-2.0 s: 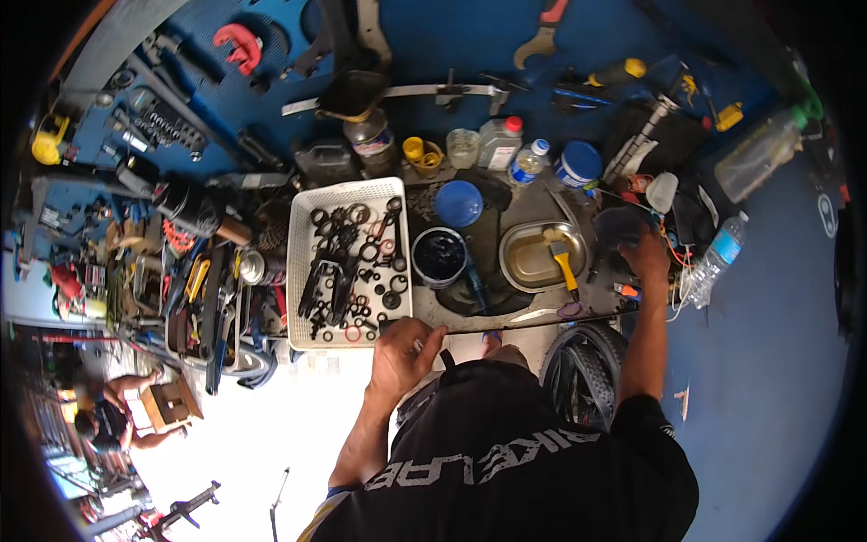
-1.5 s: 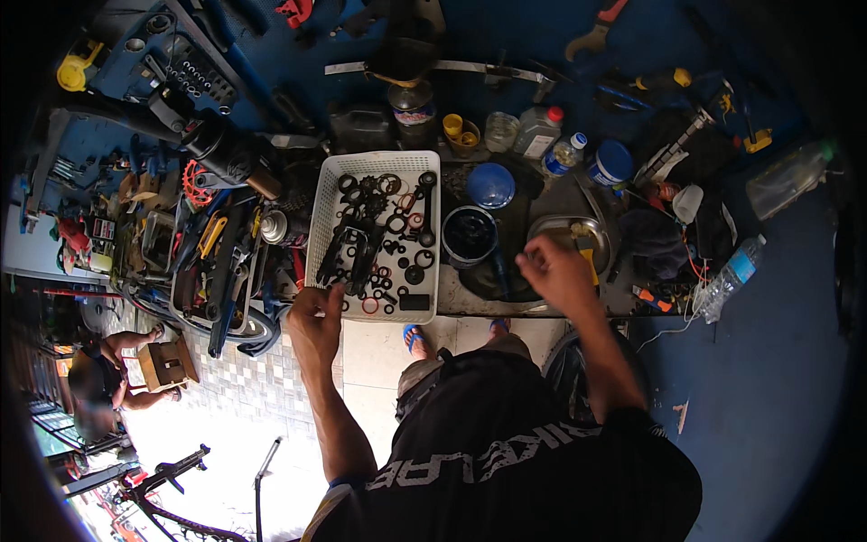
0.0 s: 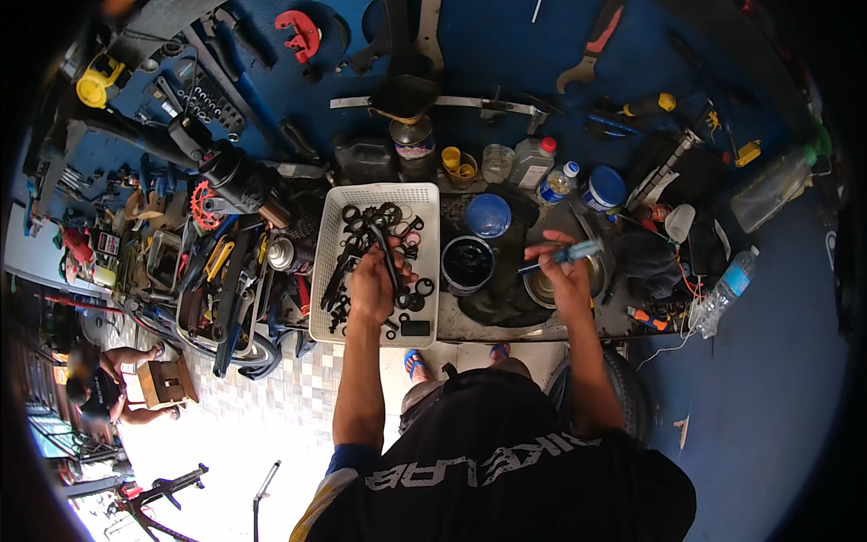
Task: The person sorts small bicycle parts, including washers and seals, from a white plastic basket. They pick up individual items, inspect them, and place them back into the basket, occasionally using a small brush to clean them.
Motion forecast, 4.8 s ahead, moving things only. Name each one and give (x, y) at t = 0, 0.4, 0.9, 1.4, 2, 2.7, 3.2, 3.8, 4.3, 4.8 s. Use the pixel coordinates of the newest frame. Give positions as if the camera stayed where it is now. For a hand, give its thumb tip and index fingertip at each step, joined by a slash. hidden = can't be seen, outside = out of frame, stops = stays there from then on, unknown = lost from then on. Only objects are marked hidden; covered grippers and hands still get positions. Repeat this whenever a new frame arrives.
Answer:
black link arm with two bearing eyes: (389, 264) (398, 298) (417, 327) (404, 321) (404, 323) (410, 330) (415, 325) (412, 323) (398, 311) (360, 290)
blue grease syringe: (566, 255) (517, 252) (498, 269) (454, 209) (449, 264) (450, 278) (450, 273) (449, 286) (497, 259) (496, 313)
left hand: (379, 249)/(398, 243) (376, 274)/(409, 276) (393, 305)/(432, 308) (380, 295)/(415, 295) (379, 297)/(416, 297) (388, 302)/(423, 303) (393, 296)/(427, 300) (390, 295)/(423, 297) (382, 288)/(401, 268) (336, 285)/(342, 277)
right hand: (541, 255)/(545, 237) (572, 215)/(525, 206) (638, 218)/(516, 197) (519, 164)/(454, 146) (538, 207)/(450, 252) (509, 233)/(446, 270) (508, 235)/(445, 270) (506, 255)/(448, 283) (605, 238)/(511, 253) (585, 269)/(496, 308)

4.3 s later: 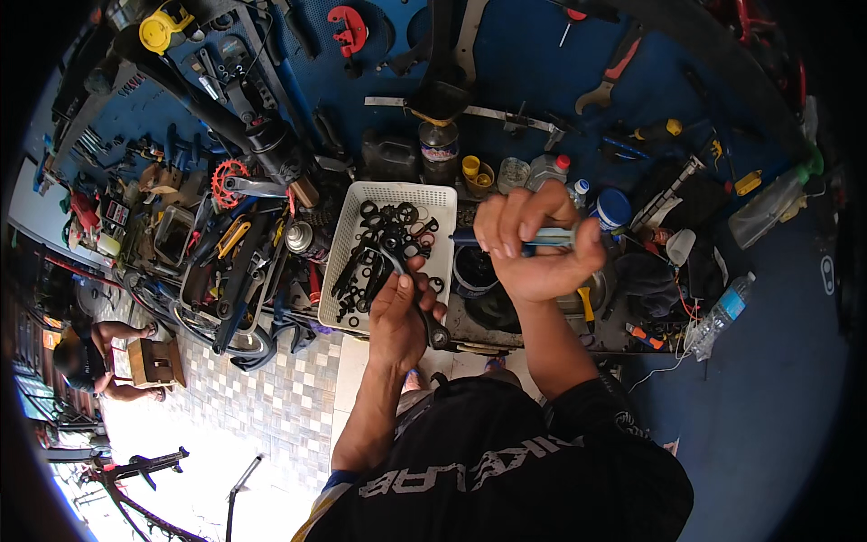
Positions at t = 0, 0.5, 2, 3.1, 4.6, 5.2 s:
black link arm with two bearing eyes: (415, 297) (385, 267) (382, 267) (411, 313) (343, 310) (349, 298)
blue grease syringe: (526, 236) (521, 282) (501, 278) (528, 226) hidden hidden
large black suspension rocker: (371, 280) (371, 280) (371, 280) (371, 280) (374, 255) (406, 178)
left hand: (401, 274)/(420, 258) (361, 262)/(367, 256) (357, 262)/(365, 257) (396, 302)/(404, 283) (337, 301)/(341, 279) (345, 290)/(349, 267)
right hand: (616, 228)/(534, 238) (599, 253)/(518, 286) (557, 253)/(500, 291) (528, 242)/(521, 216) (378, 256)/(386, 243) (424, 184)/(435, 160)

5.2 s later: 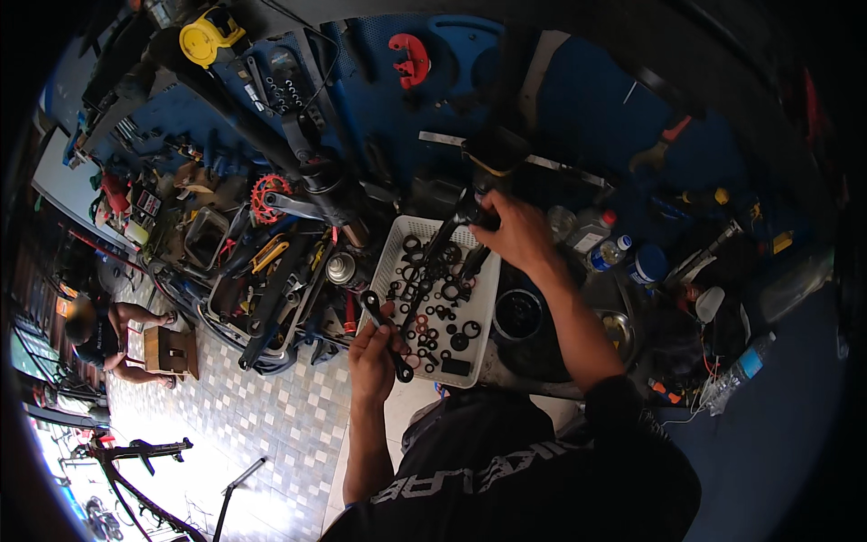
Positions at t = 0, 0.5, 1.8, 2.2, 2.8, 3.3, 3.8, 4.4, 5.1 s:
black link arm with two bearing eyes: (387, 336) (385, 338) (375, 342) (375, 346) (386, 345) (392, 336) (368, 353) (377, 357) (386, 354)
large black suspension rocker: (458, 224) (458, 236) (448, 263) stops
small red washer: hidden hidden hidden hidden hidden (414, 286) (433, 326) hidden hidden
left hand: (385, 328)/(391, 305) (384, 330)/(388, 309) (368, 342)/(363, 324) (368, 340)/(368, 323) (379, 336)/(384, 325) (389, 320)/(393, 316) (363, 335)/(368, 329) (374, 341)/(379, 336) (382, 335)/(385, 332)
right hand: (474, 230)/(487, 207) (474, 238)/(465, 213) (439, 306)/(436, 297) (434, 318)/(432, 315) (426, 315)/(425, 310) (423, 291)/(418, 279) (445, 340)/(447, 334) (426, 328)/(424, 322) (433, 305)/(431, 299)

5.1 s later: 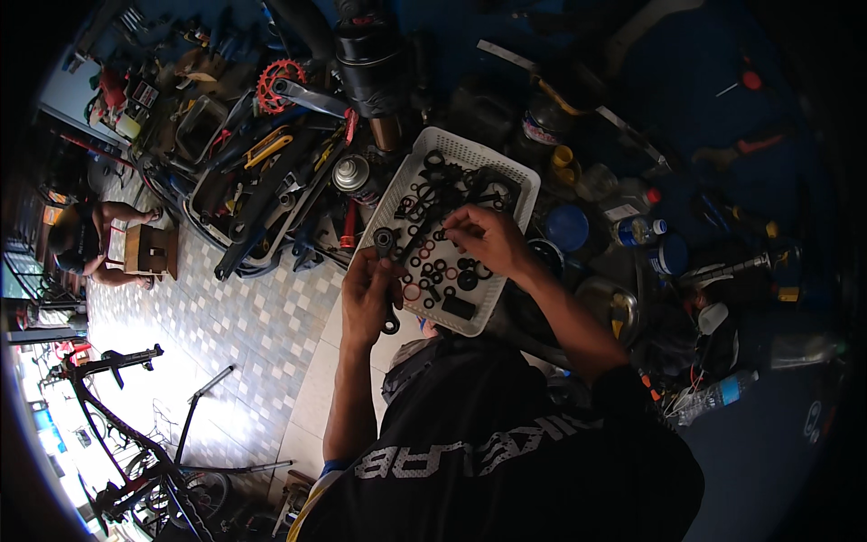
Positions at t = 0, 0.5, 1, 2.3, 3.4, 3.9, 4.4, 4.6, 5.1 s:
black link arm with two bearing eyes: (386, 282) (401, 278) (407, 280) (403, 279) (409, 277) (406, 276) (405, 283) (410, 285) (409, 275)
small thin bearing seal: (446, 232) (442, 237) (424, 237) (413, 238) (417, 225) (413, 225) (412, 231) (421, 235) (421, 234)
left hand: (386, 260)/(389, 256) (400, 263)/(399, 249) (416, 256)/(413, 257) (412, 246)/(410, 266) (411, 247)/(413, 253) (409, 246)/(410, 254) (405, 250)/(409, 257) (412, 256)/(417, 260) (419, 261)/(414, 249)
right hand: (450, 236)/(449, 228) (448, 244)/(447, 233) (432, 243)/(433, 231) (437, 267)/(423, 243) (450, 258)/(424, 226) (457, 258)/(427, 225) (467, 240)/(453, 214) (450, 238)/(439, 212) (434, 242)/(422, 231)

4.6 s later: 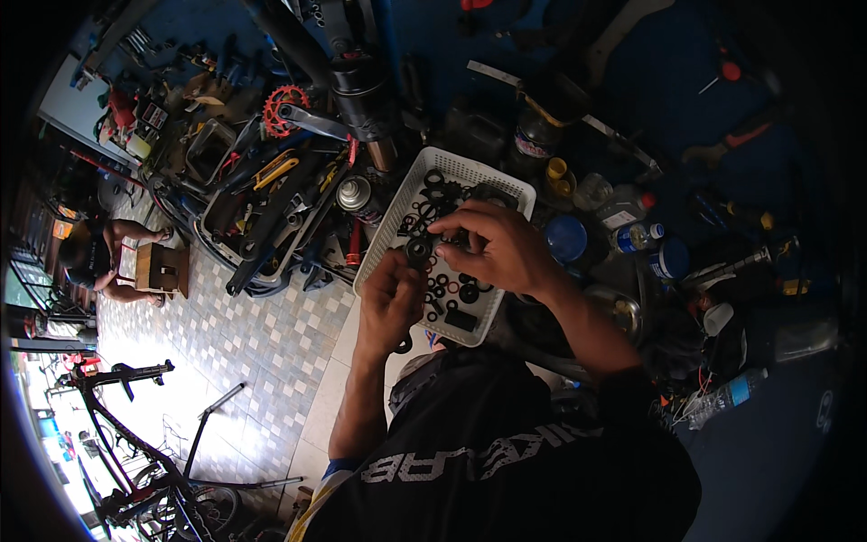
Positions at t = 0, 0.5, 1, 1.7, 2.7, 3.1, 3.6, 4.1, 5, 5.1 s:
black link arm with two bearing eyes: (410, 297) (409, 288) (413, 288) (405, 281) (359, 301) (364, 305) (366, 299) (370, 304) (372, 301) (370, 293)
small thin bearing seal: (420, 249) (420, 249) (424, 247) (414, 242) (334, 267) (340, 270) (344, 263) (347, 267) (352, 264) (346, 257)
left hand: (412, 270)/(417, 273) (418, 274)/(413, 263) (422, 278)/(419, 266) (417, 266)/(414, 262) (340, 285)/(346, 272) (346, 286)/(354, 276) (350, 282)/(357, 271) (352, 283)/(360, 274) (354, 279)/(362, 269) (351, 275)/(357, 264)
right hand: (446, 251)/(435, 227) (433, 256)/(422, 246) (433, 256)/(426, 250) (416, 245)/(422, 239) (439, 267)/(419, 256) (464, 273)/(448, 268) (437, 239)/(431, 238) (425, 251)/(418, 242) (429, 265)/(427, 260) (428, 259)/(426, 253)

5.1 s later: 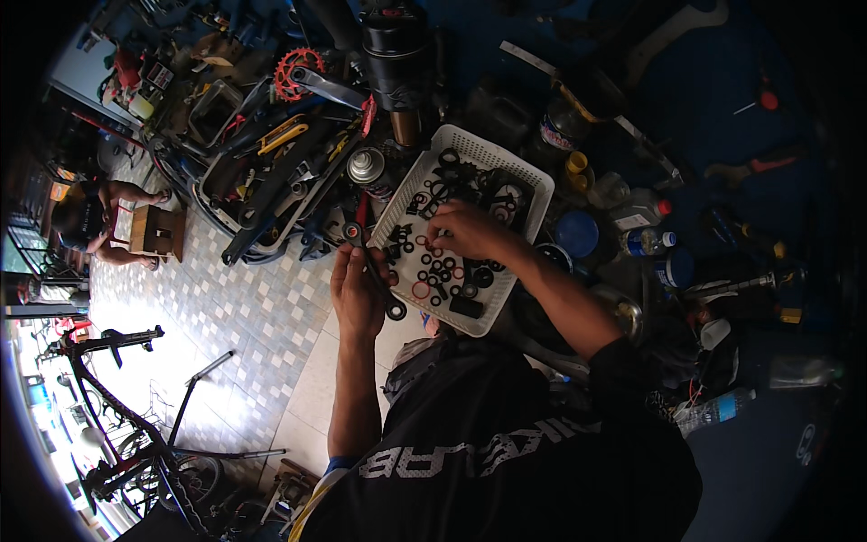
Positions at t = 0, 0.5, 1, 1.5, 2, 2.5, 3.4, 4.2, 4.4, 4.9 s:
black link arm with two bearing eyes: (374, 271) (369, 236) (373, 235) (371, 237) (369, 234) (373, 228) (385, 225) (356, 230) (369, 239) (356, 228)
small thin bearing seal: (352, 232) (329, 195) (327, 191) (321, 191) (318, 192) (320, 186) (337, 185) (296, 210) (320, 224) (296, 209)
small thin bearing seal: (435, 240) (427, 264) (420, 273) (416, 276) (415, 271) (419, 265) hidden (419, 250) stops
left hand: (355, 251)/(362, 239) (344, 216)/(349, 194) (350, 216)/(349, 191) (345, 219)/(339, 191) (346, 221)/(339, 193) (345, 212)/(341, 185) (354, 209)/(350, 184) (335, 235)/(315, 189) (359, 248)/(326, 197) (338, 233)/(313, 186)
right hand: (436, 240)/(434, 234) (433, 273)/(432, 262) (432, 279)/(435, 269) (435, 292)/(433, 279) (432, 286)/(435, 282) (439, 280)/(444, 278) (436, 267)/(440, 264) (427, 260)/(416, 248) (422, 260)/(416, 253) (419, 257)/(411, 250)

